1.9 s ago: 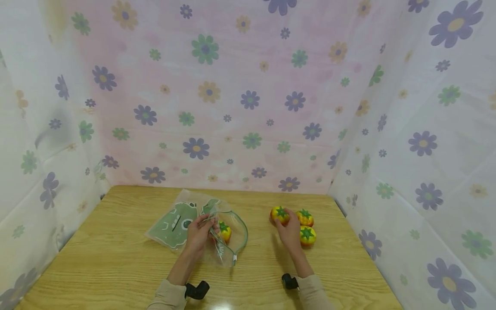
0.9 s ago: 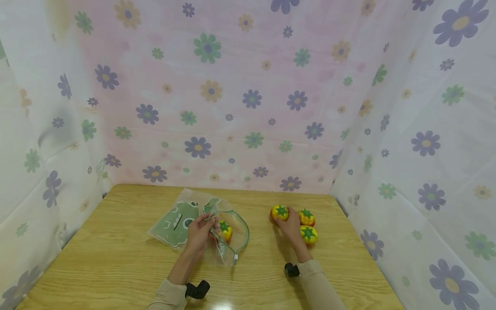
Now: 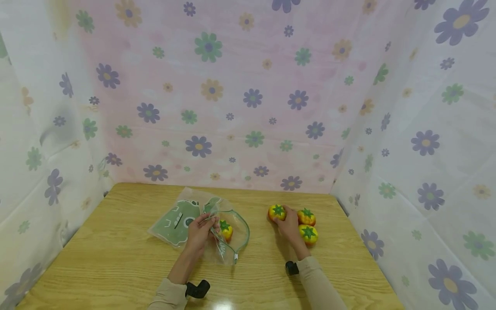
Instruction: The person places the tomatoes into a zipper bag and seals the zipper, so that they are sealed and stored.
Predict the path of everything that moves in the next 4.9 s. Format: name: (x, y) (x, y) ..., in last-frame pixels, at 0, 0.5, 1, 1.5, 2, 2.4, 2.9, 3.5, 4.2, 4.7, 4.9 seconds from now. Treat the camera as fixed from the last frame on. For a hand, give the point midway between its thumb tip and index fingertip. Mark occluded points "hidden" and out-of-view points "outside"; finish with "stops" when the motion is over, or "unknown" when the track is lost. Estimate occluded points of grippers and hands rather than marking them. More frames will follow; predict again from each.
yellow-red tomato: (277, 214) (278, 213) (277, 213) (276, 216) (266, 216) (259, 224) (247, 235) (239, 234) stops
right hand: (284, 213) (284, 212) (284, 211) (281, 216) (273, 216) (266, 224) (254, 235) (247, 234) stops

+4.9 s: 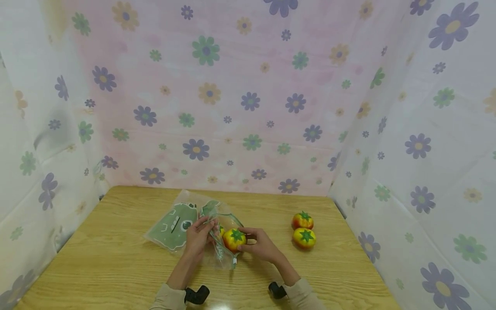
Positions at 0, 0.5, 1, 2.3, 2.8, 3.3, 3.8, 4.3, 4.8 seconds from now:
yellow-red tomato: (234, 239) (233, 239) (231, 240) (225, 237) (222, 237) (219, 236) (217, 236) stops
right hand: (241, 239) (239, 239) (239, 239) (233, 237) (230, 237) (226, 234) (225, 234) (223, 234) (228, 234)

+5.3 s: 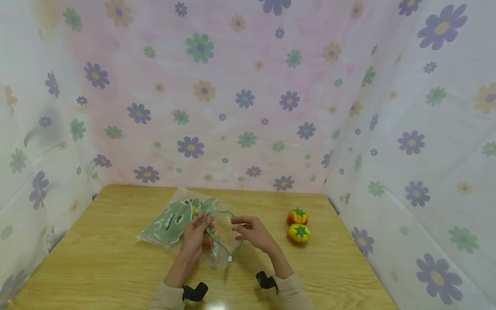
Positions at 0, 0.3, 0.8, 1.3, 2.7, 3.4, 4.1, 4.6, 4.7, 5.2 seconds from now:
yellow-red tomato: (299, 233) (299, 233) (299, 233) (298, 232) (295, 235) (293, 235) (275, 242) (256, 244) (254, 243) (242, 240)
right hand: (237, 225) (256, 219) (281, 218) (300, 226) (302, 236) (299, 237) (282, 240) (265, 242) (262, 242) (250, 238)

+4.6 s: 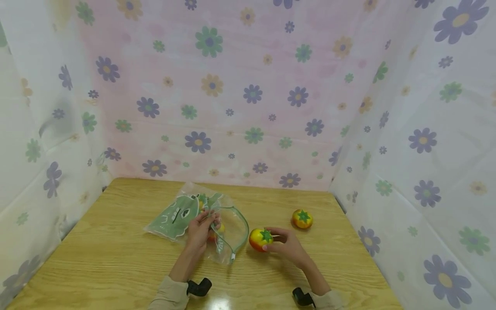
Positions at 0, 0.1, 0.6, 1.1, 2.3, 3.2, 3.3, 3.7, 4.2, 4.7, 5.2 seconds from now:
yellow-red tomato: (261, 239) (259, 239) (247, 235) (236, 235) (228, 236) (226, 233) (226, 232) (224, 231) stops
right hand: (270, 238) (267, 238) (256, 233) (244, 233) (235, 235) (232, 232) (232, 232) (230, 230) stops

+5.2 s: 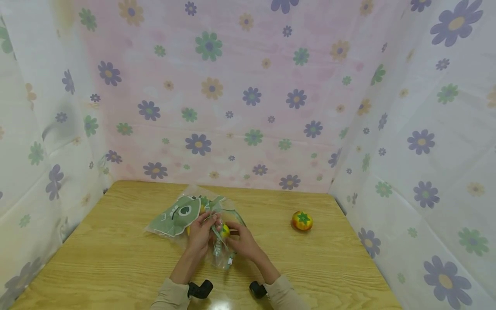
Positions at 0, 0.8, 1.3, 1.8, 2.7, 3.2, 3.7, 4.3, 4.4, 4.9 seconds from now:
right hand: (228, 231) (228, 228) (238, 223) (265, 212) (309, 214) (311, 218) (309, 217) (308, 219) (308, 219) (301, 221)

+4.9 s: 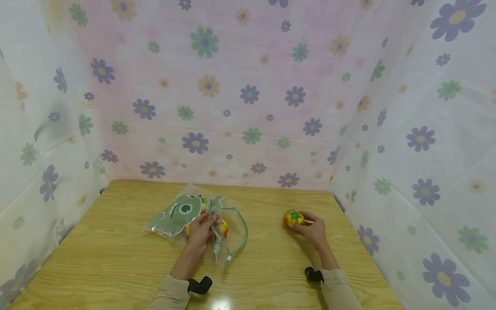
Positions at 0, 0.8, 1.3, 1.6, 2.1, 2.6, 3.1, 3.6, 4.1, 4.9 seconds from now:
yellow-red tomato: (295, 220) (274, 225) (263, 231) (255, 233) (242, 237) (237, 236) (236, 233) (234, 236) (232, 238) (228, 235)
right hand: (300, 220) (281, 226) (269, 231) (261, 234) (249, 236) (244, 235) (242, 233) (240, 236) (238, 237) (234, 234)

